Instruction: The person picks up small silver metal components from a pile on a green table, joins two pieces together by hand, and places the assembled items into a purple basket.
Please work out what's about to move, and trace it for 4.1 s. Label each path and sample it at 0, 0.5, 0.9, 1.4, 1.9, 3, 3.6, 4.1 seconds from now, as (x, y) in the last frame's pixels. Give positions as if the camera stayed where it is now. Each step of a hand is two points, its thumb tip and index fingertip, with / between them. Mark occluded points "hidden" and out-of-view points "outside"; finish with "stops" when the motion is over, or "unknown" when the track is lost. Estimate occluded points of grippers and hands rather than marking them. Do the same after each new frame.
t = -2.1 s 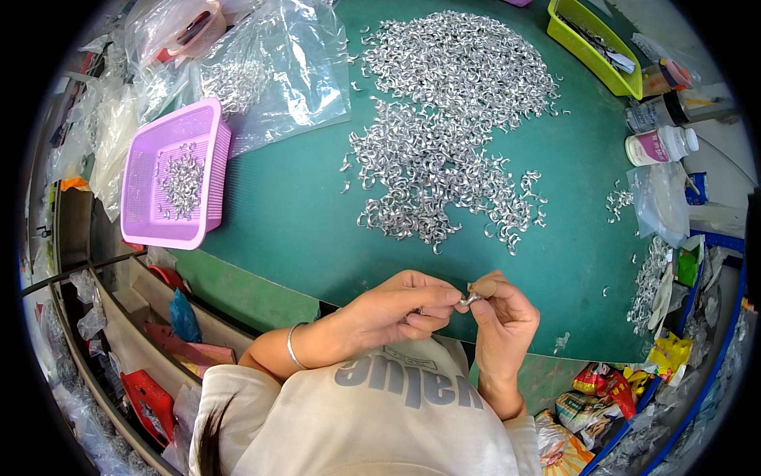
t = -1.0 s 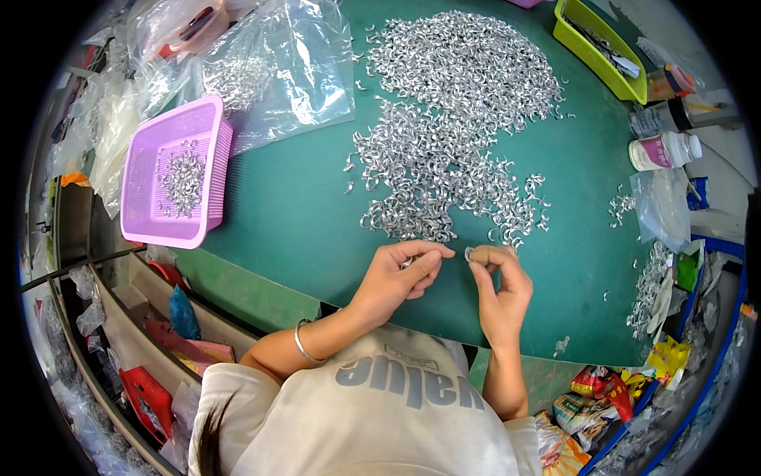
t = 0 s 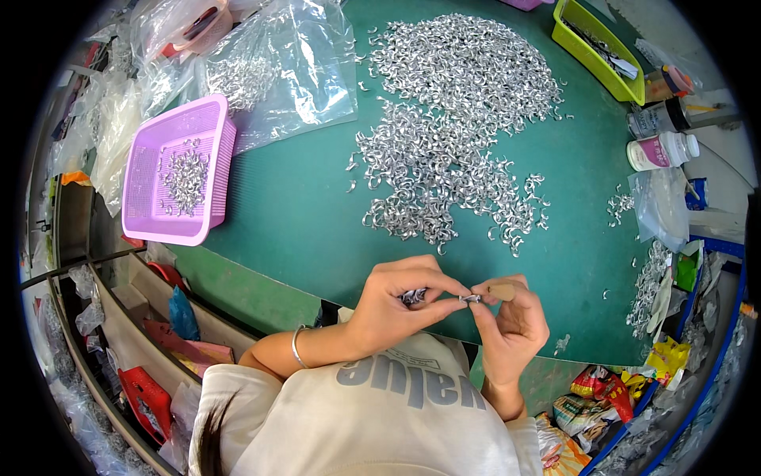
handful of silver metal pieces: (413, 296) (245, 216) (229, 216) (415, 268) (414, 270) (398, 267) (401, 294) hidden
small curved silver piece: (471, 299) (277, 184) hidden hidden hidden hidden hidden hidden
small curved silver piece: hidden hidden (458, 234) (459, 266) (457, 271) (456, 275) (457, 296) (457, 307)
left hand: (455, 307)/(461, 292) (271, 196)/(269, 193) (247, 189)/(243, 180) (453, 276)/(458, 256) (448, 271)/(454, 262) (436, 267)/(441, 249) (444, 304)/(446, 289) unknown
right hand: (468, 303)/(490, 288) (483, 265)/(486, 250) (468, 246)/(472, 236) (462, 280)/(458, 267) (462, 279)/(451, 271) (459, 283)/(463, 275) (459, 295)/(459, 285) (455, 305)/(462, 295)

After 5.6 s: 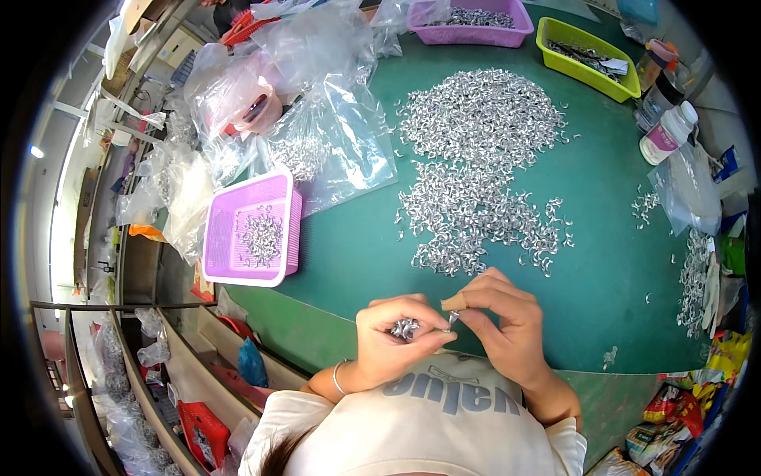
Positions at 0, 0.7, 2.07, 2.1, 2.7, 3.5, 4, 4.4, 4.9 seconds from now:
handful of silver metal pieces: (404, 328) (246, 252) (457, 294) (457, 294) (466, 299) (447, 303) (455, 288) (460, 301) (463, 305)
small curved silver piece: hidden hidden hidden hidden hidden (489, 276) (494, 284) (504, 296) (506, 309)
left hand: (452, 333)/(445, 323) (261, 239)/(257, 236) (493, 299)/(498, 287) (493, 300)/(498, 288) (494, 304)/(500, 304) (461, 275)/(466, 290) (485, 285)/(490, 286) (493, 303)/(497, 294) (492, 308)/(497, 305)
right hand: (461, 311)/(453, 303) (501, 265)/(498, 250) (497, 305)/(511, 290) (498, 305)/(511, 291) (504, 304)/(511, 294) (493, 286)/(497, 284) (500, 293)/(504, 283) (506, 303)/(515, 291) (503, 314)/(512, 302)

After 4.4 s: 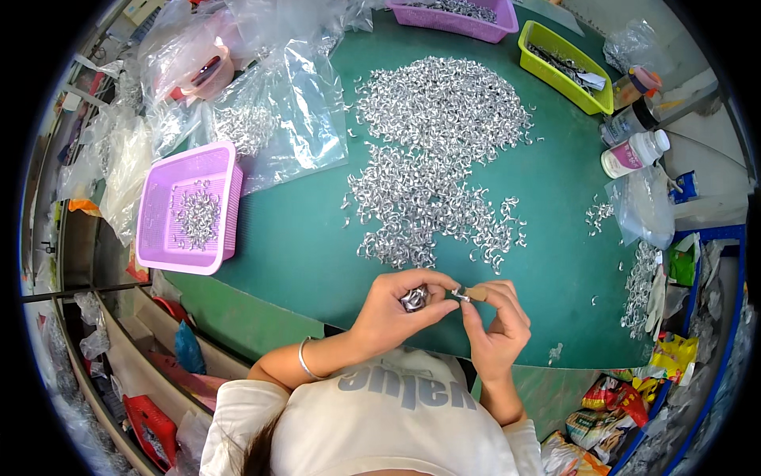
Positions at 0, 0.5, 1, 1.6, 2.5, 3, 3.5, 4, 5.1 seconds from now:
handful of silver metal pieces: (414, 299) (416, 303) (417, 305) (405, 304) (420, 300) (422, 307) (428, 307) (423, 315) (465, 55)
small curved silver piece: hidden hidden hidden (473, 269) (468, 303) (468, 313) (470, 316) (474, 323) (502, 49)
left hand: (448, 302)/(452, 293) (448, 308)/(452, 305) (426, 293)/(433, 300) (430, 272)/(439, 285) (457, 305)/(458, 298) (458, 312)/(456, 307) (459, 314)/(461, 316) (459, 323)/(461, 318) (486, 58)/(480, 57)
right hand: (461, 302)/(472, 292) (459, 314)/(468, 303) (466, 244)/(482, 216) (477, 275)/(479, 266) (474, 307)/(478, 293) (471, 316)/(481, 303) (473, 319)/(483, 306) (473, 325)/(486, 315) (486, 281)/(488, 272)

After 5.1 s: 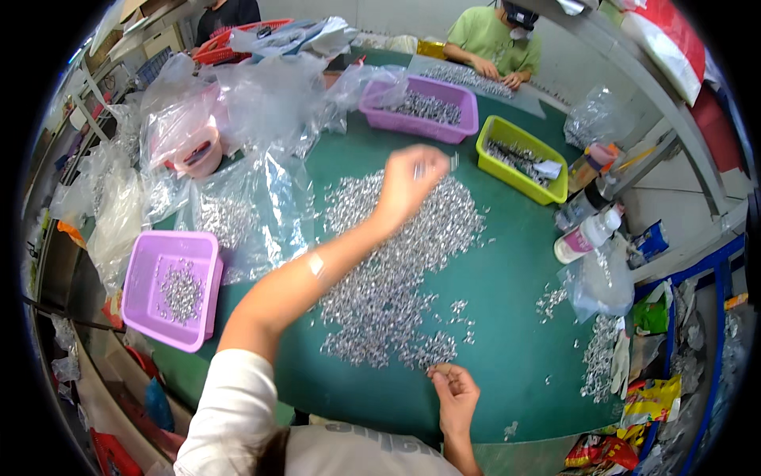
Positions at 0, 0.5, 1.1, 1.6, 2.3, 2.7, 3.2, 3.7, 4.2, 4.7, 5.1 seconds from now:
handful of silver metal pieces: (419, 170) (404, 270) (386, 380) (412, 391) (408, 403) (410, 400) (413, 398) (417, 378) (413, 397) (411, 408) (184, 318)
small curved silver piece: hidden hidden (462, 341) (446, 395) (446, 408) (446, 412) hidden hidden hidden hidden hidden
small curved silver piece: hidden hidden hidden (472, 335) (472, 335) (472, 335) (469, 330) (455, 382) (455, 401) (454, 404) hidden
left hand: (438, 173)/(433, 170) (442, 281)/(448, 288) (410, 380)/(419, 381) (440, 398)/(446, 391) (436, 410)/(439, 405) (436, 408)/(438, 412) (427, 388)/(436, 396) (444, 382)/(448, 378) (438, 403)/(447, 397) (439, 412)/(446, 406) (205, 304)/(203, 300)
right hand: (435, 375)/(437, 368) (431, 365)/(442, 348) (467, 349)/(470, 341) (447, 399)/(446, 391) (441, 413)/(448, 403) (440, 413)/(447, 405) (473, 337)/(480, 330) (456, 385)/(461, 379) (451, 404)/(467, 395) (450, 407)/(461, 395) (483, 336)/(490, 322)

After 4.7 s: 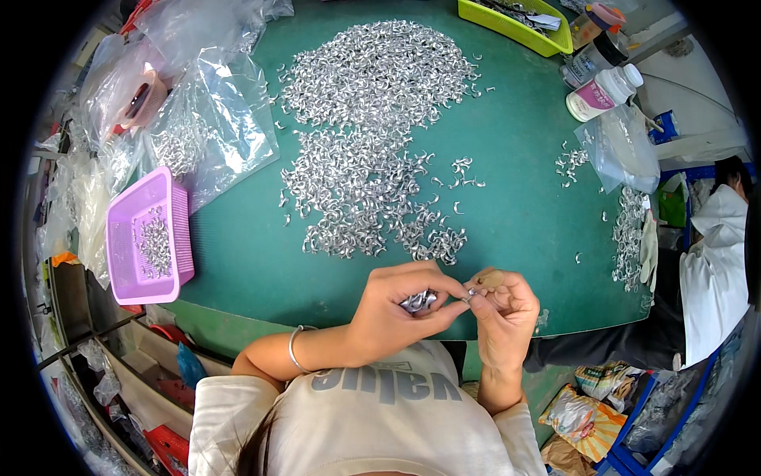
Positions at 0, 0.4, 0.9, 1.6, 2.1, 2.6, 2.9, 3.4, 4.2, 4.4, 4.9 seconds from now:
handful of silver metal pieces: (417, 302) (159, 264) (326, 263) (394, 298) (397, 304) (399, 312) (403, 319) (397, 302) (398, 275) (398, 267) (421, 281)
small curved silver piece: hidden hidden (456, 249) (450, 291) (450, 296) (452, 305) (457, 309) (455, 309) hidden hidden hidden
left hand: (455, 305)/(462, 296) (174, 239)/(173, 237) (355, 258)/(357, 244) (435, 301)/(436, 288) (438, 306)/(439, 294) (441, 315)/(443, 303) (444, 323)/(450, 310) (438, 300)/(439, 300) (415, 248)/(425, 252) (419, 243)/(428, 241) (456, 283)/(459, 270)
right hand: (469, 297)/(481, 279) (498, 204)/(504, 186) (457, 256)/(462, 244) (454, 297)/(451, 281) (454, 300)/(445, 284) (455, 307)/(449, 293) (454, 310)/(450, 298) (453, 310)/(452, 299) (466, 190)/(469, 182) (473, 207)/(475, 202) (477, 273)/(483, 256)

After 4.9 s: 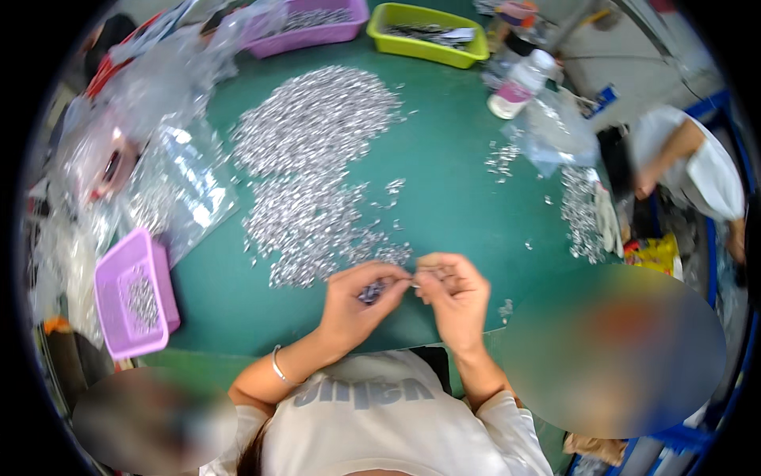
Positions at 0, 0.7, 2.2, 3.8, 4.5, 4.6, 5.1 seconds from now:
handful of silver metal pieces: (371, 292) (374, 306) (363, 289) (354, 303) (347, 305) stops
left hand: (402, 288)/(403, 275) (413, 306)/(409, 300) (395, 283)/(395, 279) (361, 290)/(373, 291) (357, 280)/(373, 293) (353, 274)/(370, 284) (354, 271)/(369, 287)
right hand: (418, 275)/(421, 259) (425, 305)/(433, 283) (411, 276)/(406, 261) (383, 227)/(382, 203) (386, 199)/(389, 195) (399, 207)/(398, 201) (392, 223)/(391, 217)

